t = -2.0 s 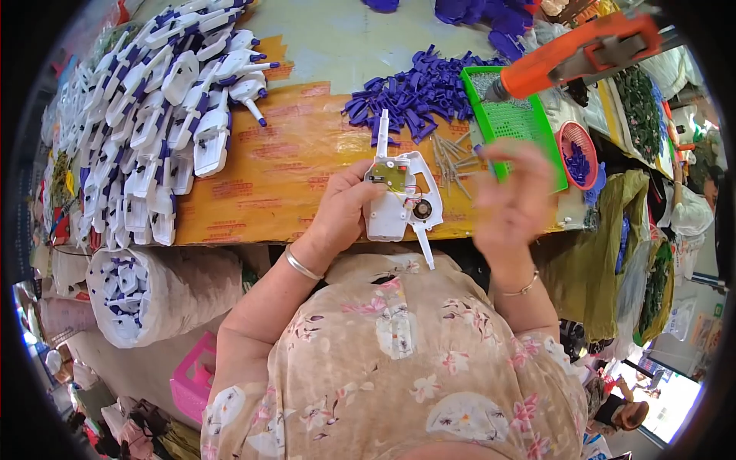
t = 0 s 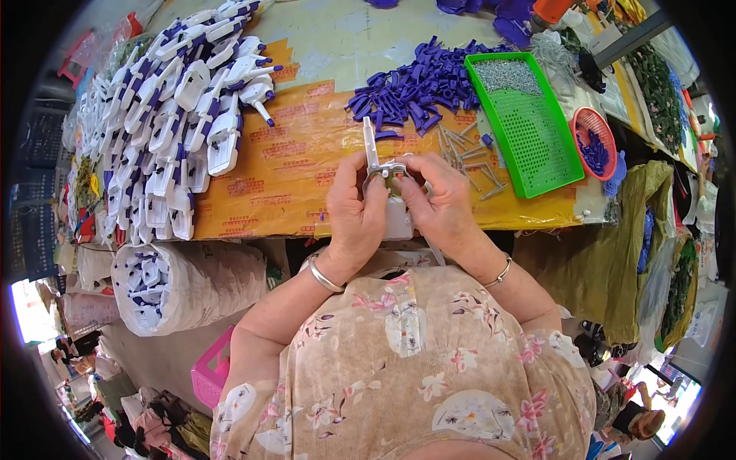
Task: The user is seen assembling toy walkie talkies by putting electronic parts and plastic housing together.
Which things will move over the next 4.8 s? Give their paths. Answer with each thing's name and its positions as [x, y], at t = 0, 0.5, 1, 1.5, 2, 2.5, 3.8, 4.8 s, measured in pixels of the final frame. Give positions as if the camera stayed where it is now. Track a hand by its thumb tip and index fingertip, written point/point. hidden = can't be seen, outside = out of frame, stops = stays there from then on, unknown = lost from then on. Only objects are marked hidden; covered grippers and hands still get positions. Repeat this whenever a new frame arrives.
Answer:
white housing half with circuit board: [392, 200] [396, 209] [397, 209] [391, 209] [386, 216] [378, 221] [373, 213] [372, 210]
white housing half with speaker: [411, 164] [403, 164] [406, 163] [408, 162] [405, 165] [403, 166] [430, 216] [430, 216]
left hand: [380, 177]/[377, 156] [377, 179]/[377, 163] [381, 177]/[381, 163] [378, 182]/[385, 164] [364, 179]/[370, 179] [356, 178]/[360, 179] [353, 172]/[356, 177] [353, 171]/[357, 175]
right hand: [401, 180]/[401, 164] [400, 185]/[399, 167] [404, 184]/[402, 167] [402, 186]/[399, 169] [396, 192]/[394, 175] [390, 194]/[387, 176] [442, 146]/[447, 146] [447, 164]/[442, 158]

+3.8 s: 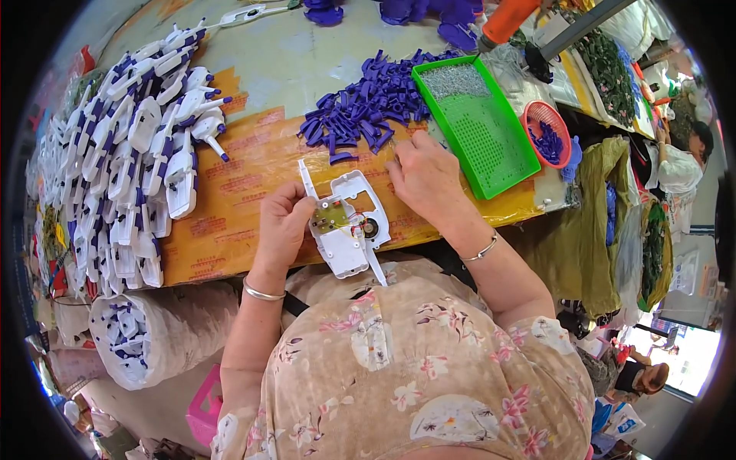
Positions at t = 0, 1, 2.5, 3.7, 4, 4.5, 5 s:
orange electric screwdriver: [509, 18] [509, 18] [509, 18] [509, 18] [509, 18] [509, 18] [510, 45]
white housing half with circuit board: [337, 236] [336, 234] [363, 243] stops
metal antenna spring: hidden [396, 172] [339, 180] [335, 187] [335, 188] [340, 192] [333, 193]
left hand: [312, 198]/[315, 203] [311, 198]/[315, 201] [337, 196]/[351, 198] [339, 205]/[351, 195] [342, 204]/[353, 197] [342, 207]/[352, 210] [340, 207]/[349, 213]
right hand: [397, 160]/[402, 159] [403, 177]/[398, 172] [339, 188]/[343, 182] [337, 190]/[339, 186] [336, 193]/[338, 188] [560, 116]/[585, 101] [502, 35]/[503, 17]

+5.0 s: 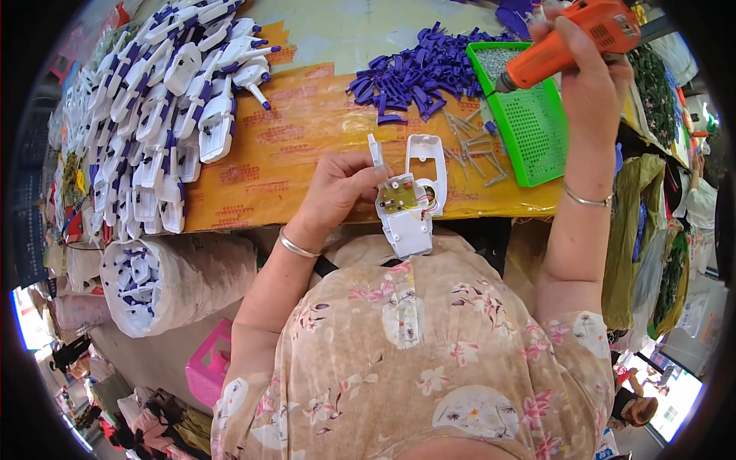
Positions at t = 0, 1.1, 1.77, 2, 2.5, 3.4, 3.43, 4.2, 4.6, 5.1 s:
orange electric screwdriver: [572, 41] [627, 126] [618, 120] [617, 120] [615, 116] [520, 116] [518, 116] [511, 114] [504, 113] [511, 101]
left hand: [383, 171]/[391, 178] [369, 162]/[375, 167] unknown
right hand: [571, 29]/[572, 12] [606, 106]/[610, 114] [604, 100]/[606, 112] [597, 100]/[606, 119] [601, 101]/[603, 111] [394, 159]/[431, 137] [394, 160]/[430, 136] [386, 155]/[425, 125] [391, 151]/[427, 122] [411, 128]/[435, 116]

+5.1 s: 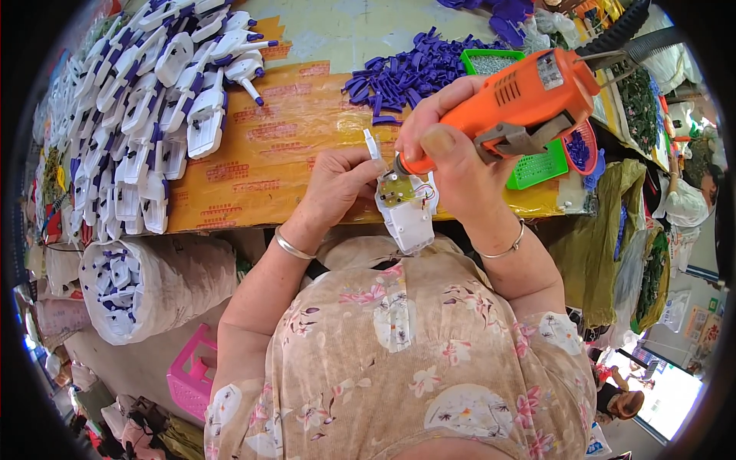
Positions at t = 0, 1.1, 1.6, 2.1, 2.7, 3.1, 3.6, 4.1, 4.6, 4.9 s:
orange electric screwdriver: [506, 106] [509, 117] [506, 116] [529, 111] [530, 87] [536, 93] [530, 96] [535, 96] [528, 99] [528, 101]
right hand: [421, 127]/[440, 116] [402, 146]/[443, 103] [416, 147]/[440, 117] [432, 135]/[461, 109] [475, 82]/[478, 75] [478, 87]/[482, 81] [468, 96]/[475, 88] [474, 98]/[477, 87] [464, 101]/[472, 89] [464, 107]/[472, 94]

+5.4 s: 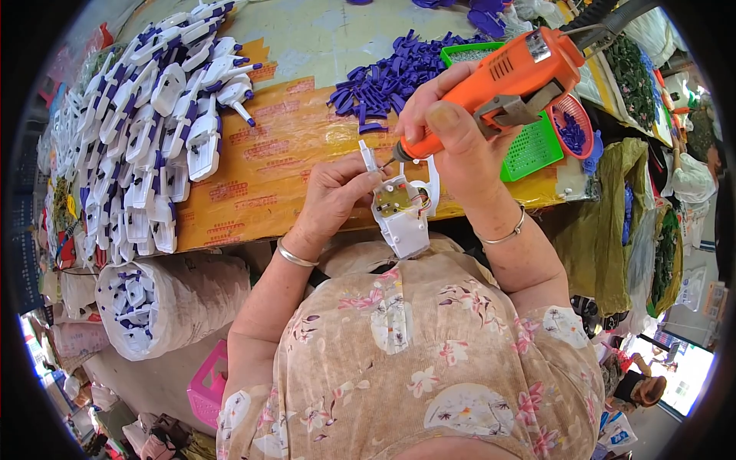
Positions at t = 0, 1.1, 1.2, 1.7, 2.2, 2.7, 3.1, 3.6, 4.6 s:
orange electric screwdriver: [497, 90] [500, 90] [502, 91] [495, 94] [490, 96] [508, 101] [503, 122] [496, 120] [474, 125]
right hand: [427, 107]/[440, 94] [420, 110]/[438, 97] [418, 109]/[441, 96] [427, 116]/[437, 99] [422, 119]/[436, 102] [414, 121]/[438, 98] [420, 163]/[433, 129] [416, 159]/[425, 131] [377, 165]/[398, 150]

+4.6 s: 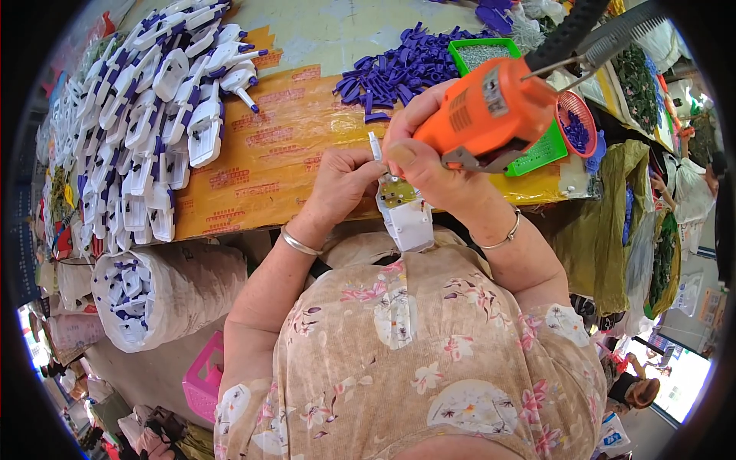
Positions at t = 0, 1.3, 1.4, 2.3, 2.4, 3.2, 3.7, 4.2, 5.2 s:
orange electric screwdriver: [483, 118] outside stops
white housing half with circuit board: [404, 210] [354, 185] [356, 186] [370, 198] [369, 198] [352, 181] [349, 188] [352, 191] [357, 172]
white housing half with speaker: hidden [399, 171] [398, 173] [408, 186] [408, 187] [392, 164] [407, 169] [402, 227] [411, 147]
small purple knob: hidden hidden hidden [385, 154] [383, 154] [353, 134] [348, 143] [372, 155] [343, 127]
left hand: [387, 159]/[390, 173] [346, 163]/[362, 147] [348, 170]/[363, 146] [373, 181]/[380, 154] [375, 180]/[381, 154] [345, 173]/[357, 145] [343, 182]/[358, 158] [351, 188]/[373, 164] [349, 165]/[354, 137]
right hand: [388, 153]/[409, 139] [481, 126]/[482, 128] [483, 126]/[481, 121] [391, 148]/[382, 145] [390, 152]/[382, 148] [422, 190]/[410, 174] [437, 183]/[431, 181] [424, 209]/[410, 204] [409, 172]/[406, 121]

